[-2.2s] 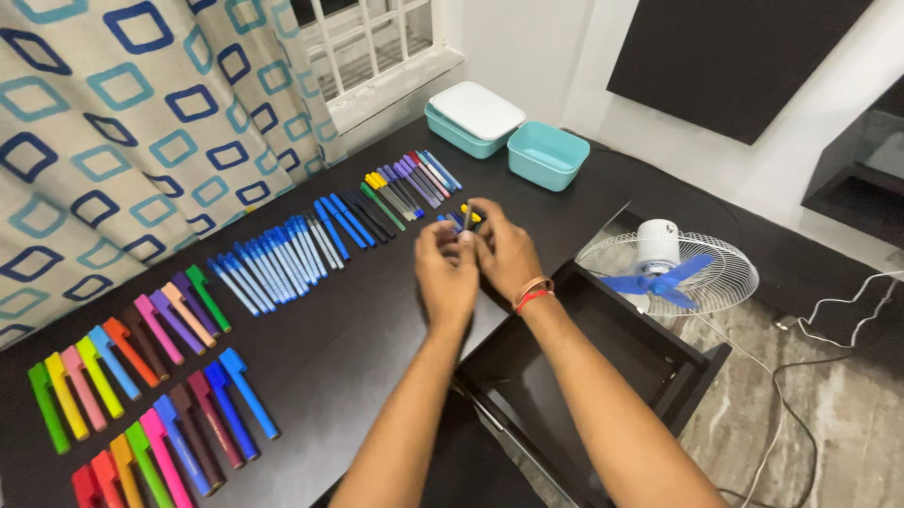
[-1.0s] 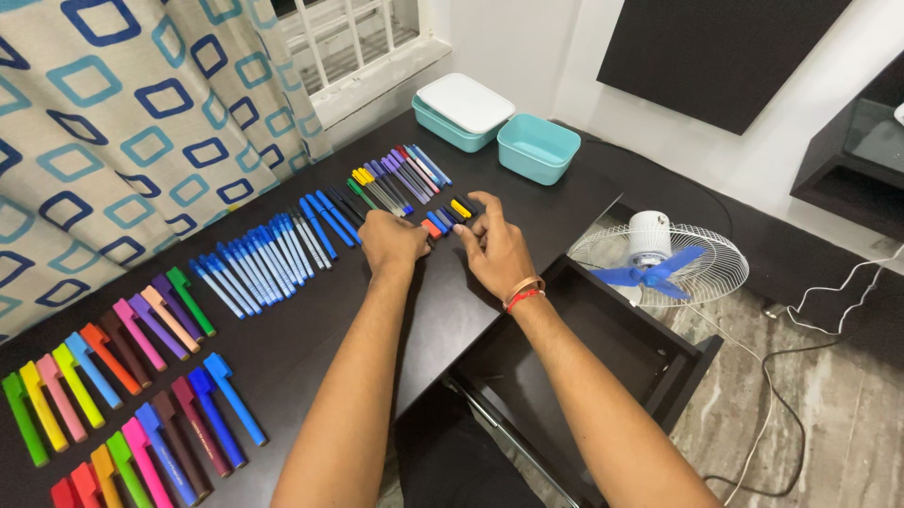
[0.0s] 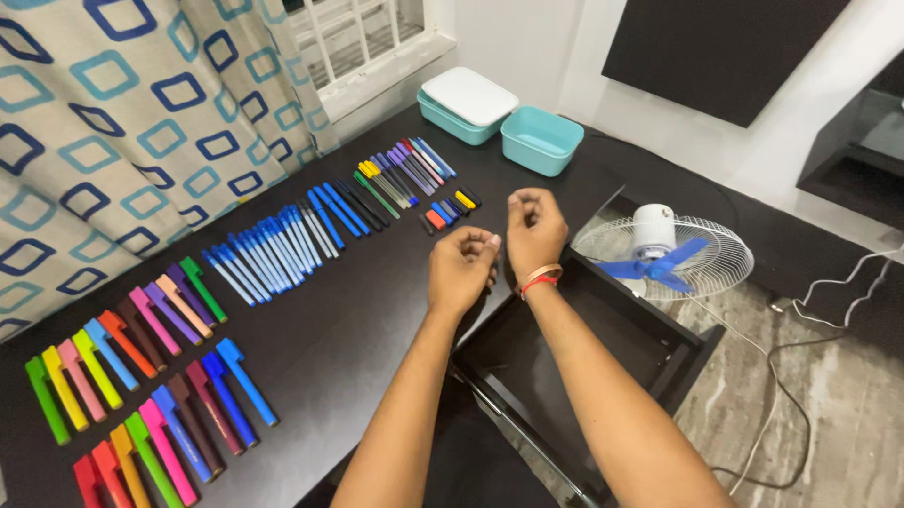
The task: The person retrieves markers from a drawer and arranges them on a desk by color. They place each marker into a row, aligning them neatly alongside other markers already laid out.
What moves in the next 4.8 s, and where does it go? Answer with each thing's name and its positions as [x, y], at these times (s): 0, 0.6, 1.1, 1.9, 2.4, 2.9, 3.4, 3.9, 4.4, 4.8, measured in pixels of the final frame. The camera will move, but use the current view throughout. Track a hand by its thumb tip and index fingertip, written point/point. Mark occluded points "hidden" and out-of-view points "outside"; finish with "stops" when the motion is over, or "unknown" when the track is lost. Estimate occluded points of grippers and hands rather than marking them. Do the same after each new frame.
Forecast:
left hand: [496, 238]/[495, 242] [498, 245]/[497, 250] [496, 243]/[495, 248] [449, 227]/[457, 224] [446, 231]/[420, 212] [441, 244]/[415, 215] [439, 240]/[410, 215] [429, 233]/[411, 220] [423, 226]/[409, 237] [426, 230]/[408, 239]
right hand: [513, 196]/[517, 195] [506, 371]/[506, 352] [524, 356]/[518, 348] [470, 231]/[461, 221] [473, 225]/[470, 218] stops

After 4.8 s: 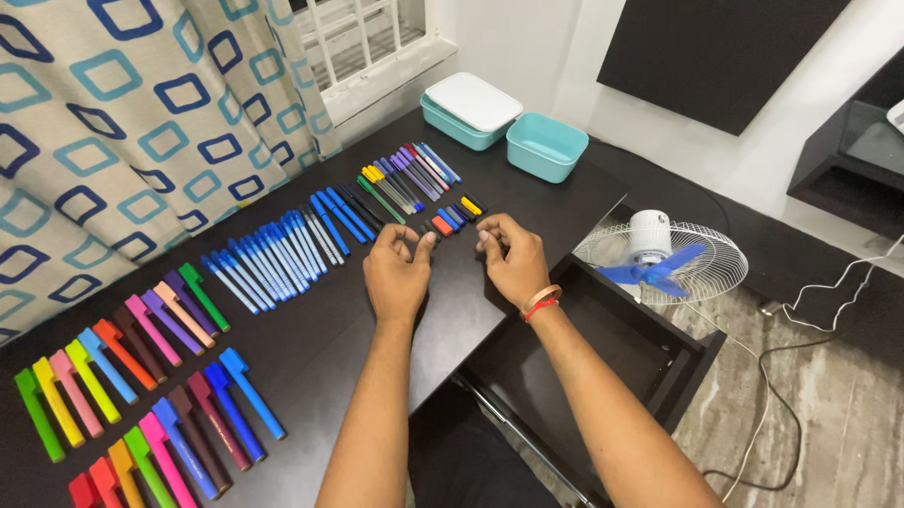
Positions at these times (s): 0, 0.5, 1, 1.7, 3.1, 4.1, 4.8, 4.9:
left hand: [432, 237]/[414, 245] [422, 235]/[410, 245] [421, 231]/[414, 250] [422, 228]/[417, 248] [224, 356]/[222, 393] [76, 453]/[58, 468] [54, 469]/[39, 484] [51, 468]/[36, 486]
right hand: [484, 233]/[480, 228] [480, 229]/[480, 218] [493, 125]/[508, 96] [457, 128]/[494, 76] [402, 266]/[400, 264] [384, 272]/[386, 269] [370, 279]/[371, 276] [371, 280]/[373, 276]

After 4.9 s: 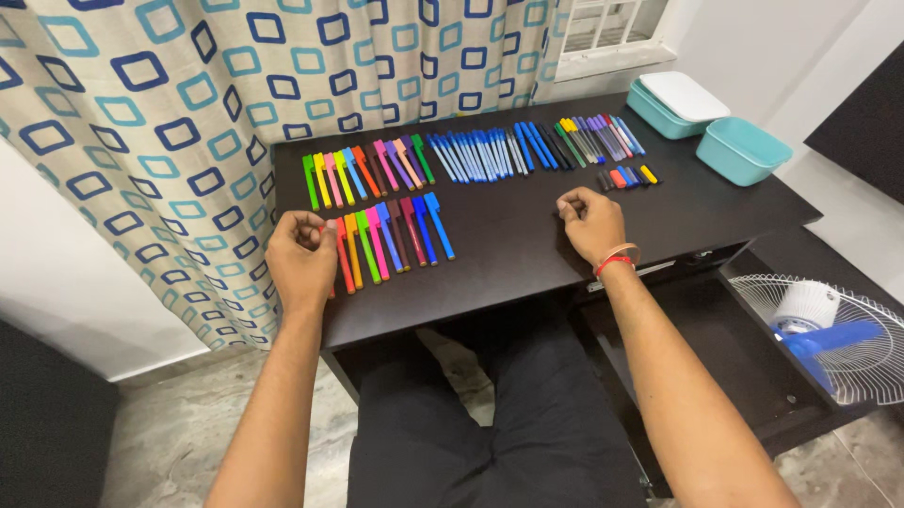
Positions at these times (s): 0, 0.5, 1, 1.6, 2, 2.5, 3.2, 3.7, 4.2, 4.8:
light blue marker: [441, 226] [441, 226] [441, 226] [436, 211] [458, 201] [456, 203] [459, 202] [482, 213] [546, 217] [539, 226]
dark blue marker: [425, 230] [425, 230] [425, 230] [425, 230] [425, 230] [424, 232] [431, 244] [455, 213] [498, 216] [515, 217]
left hand: [330, 223]/[320, 228] [327, 225]/[319, 230] [337, 224]/[315, 214] [335, 219]/[318, 218] [426, 208]/[413, 175] [434, 234]/[431, 182] [434, 230]/[437, 194] [457, 186]/[448, 162] [487, 185]/[490, 169] [507, 185]/[500, 164]
right hand: [561, 203]/[562, 202] [564, 205]/[565, 204] [515, 207]/[519, 205] [431, 203]/[441, 205] [454, 182]/[458, 182] [451, 185]/[457, 185] [455, 182]/[458, 183] [481, 184]/[476, 185] [538, 189]/[542, 181] [524, 200]/[522, 192]

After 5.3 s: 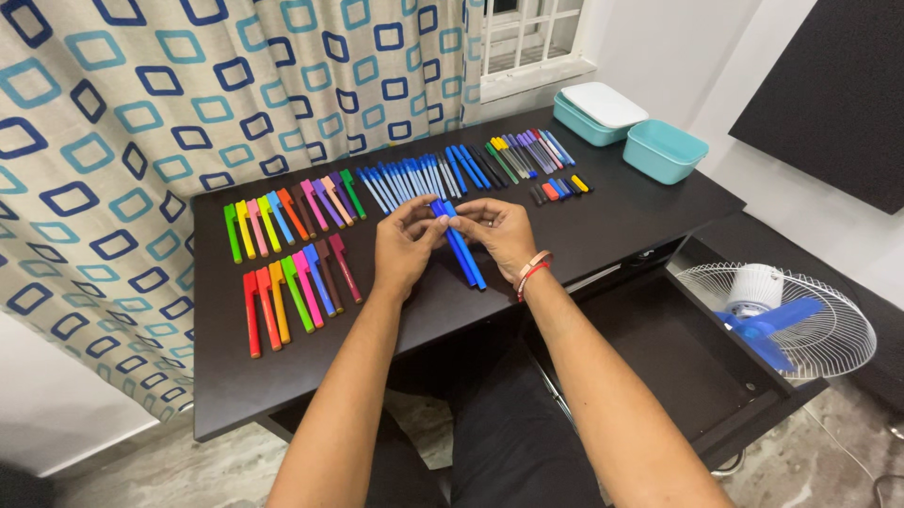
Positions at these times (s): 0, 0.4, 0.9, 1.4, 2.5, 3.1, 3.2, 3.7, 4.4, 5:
light blue marker: [466, 247] [465, 248] [435, 217] [437, 219] [433, 214] [516, 207] [519, 209] [525, 215] stops
dark blue marker: [455, 246] [456, 251] [430, 222] [431, 225] [426, 217] [509, 209] [512, 210] [518, 217] stops
left hand: [446, 218]/[439, 198] [449, 224]/[445, 202] [408, 202]/[396, 181] [423, 207]/[402, 183] [431, 208]/[379, 175] [429, 207]/[403, 197] [430, 206]/[406, 199] [429, 206]/[407, 205] [410, 202]/[396, 202] [364, 197]/[361, 196]
right hand: [455, 221]/[455, 210] [457, 220]/[455, 211] [451, 224]/[451, 216] [447, 227]/[446, 212] [436, 238]/[441, 218] [507, 218]/[517, 208] [511, 219]/[521, 210] [515, 222]/[527, 215] [415, 243]/[414, 234] [415, 244]/[413, 238]

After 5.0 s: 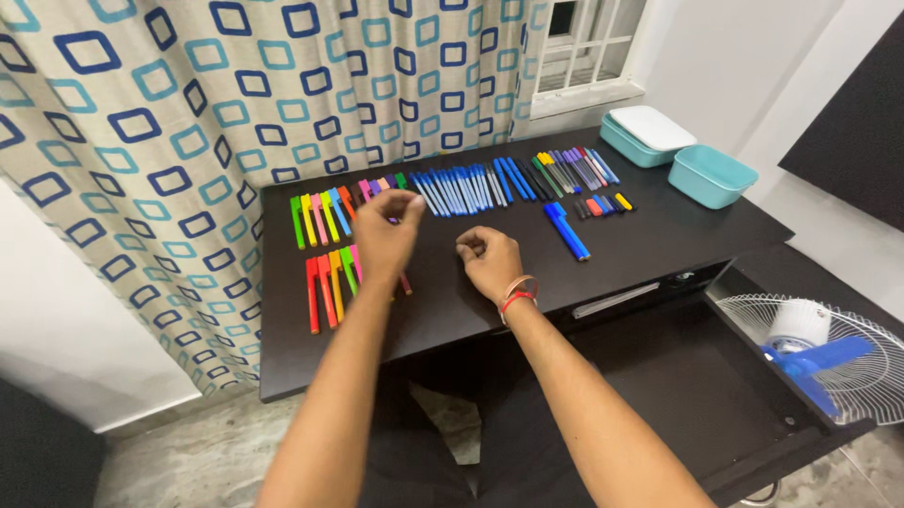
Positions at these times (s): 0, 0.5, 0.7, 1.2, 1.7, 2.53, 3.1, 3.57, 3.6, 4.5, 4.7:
brown marker: [395, 270] [395, 270] [395, 270] [395, 270] [395, 281] [391, 224] [474, 224] [479, 225] [479, 226] [485, 222] [491, 221]
maroon marker: [404, 281] [404, 281] [404, 281] [404, 281] [404, 281] [404, 281] hidden hidden hidden [453, 222] [453, 211]
left hand: [420, 199]/[417, 198] [396, 256]/[381, 231] [399, 256]/[381, 230] [393, 244]/[382, 229] [392, 250]/[383, 249] [398, 224]/[384, 223] [459, 211]/[446, 223] [425, 245]/[387, 220] [425, 248]/[387, 221] [451, 210]/[444, 209] [454, 201]/[445, 199]
right hand: [460, 246]/[459, 241] [461, 246]/[460, 241] [461, 246]/[459, 241] [459, 246]/[458, 241] [426, 265]/[434, 251] [441, 250]/[444, 247] [463, 232]/[462, 225] [466, 230]/[466, 223] [466, 231]/[466, 223] [471, 229]/[473, 222] [477, 227]/[478, 214]

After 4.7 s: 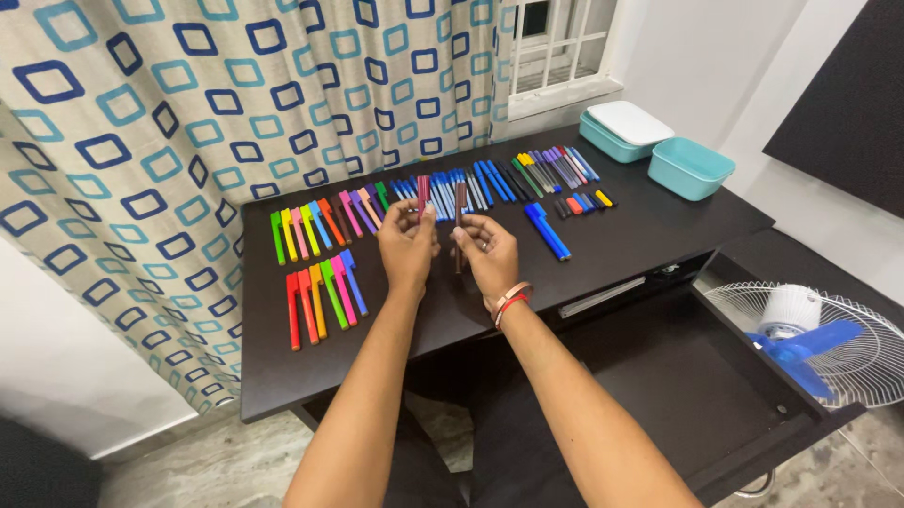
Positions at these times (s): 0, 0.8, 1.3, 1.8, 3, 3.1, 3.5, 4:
brown marker: [459, 226] [446, 230] [440, 238] [444, 237] [457, 234] [457, 235] [458, 234] [430, 221]
maroon marker: [422, 217] [423, 220] [424, 221] [432, 224] [448, 233] [448, 233] [450, 235] [422, 222]
left hand: [431, 207]/[423, 205] [415, 209]/[419, 206] [416, 208]/[419, 206] [427, 213]/[428, 209] [445, 221]/[447, 219] [446, 222]/[449, 220] [448, 225]/[451, 221] [417, 213]/[417, 211]
right hand: [456, 231]/[457, 219] [444, 238]/[444, 218] [437, 242]/[437, 225] [441, 240]/[442, 223] [453, 234]/[454, 217] [453, 233]/[454, 216] [455, 234]/[456, 216] [433, 248]/[443, 223]

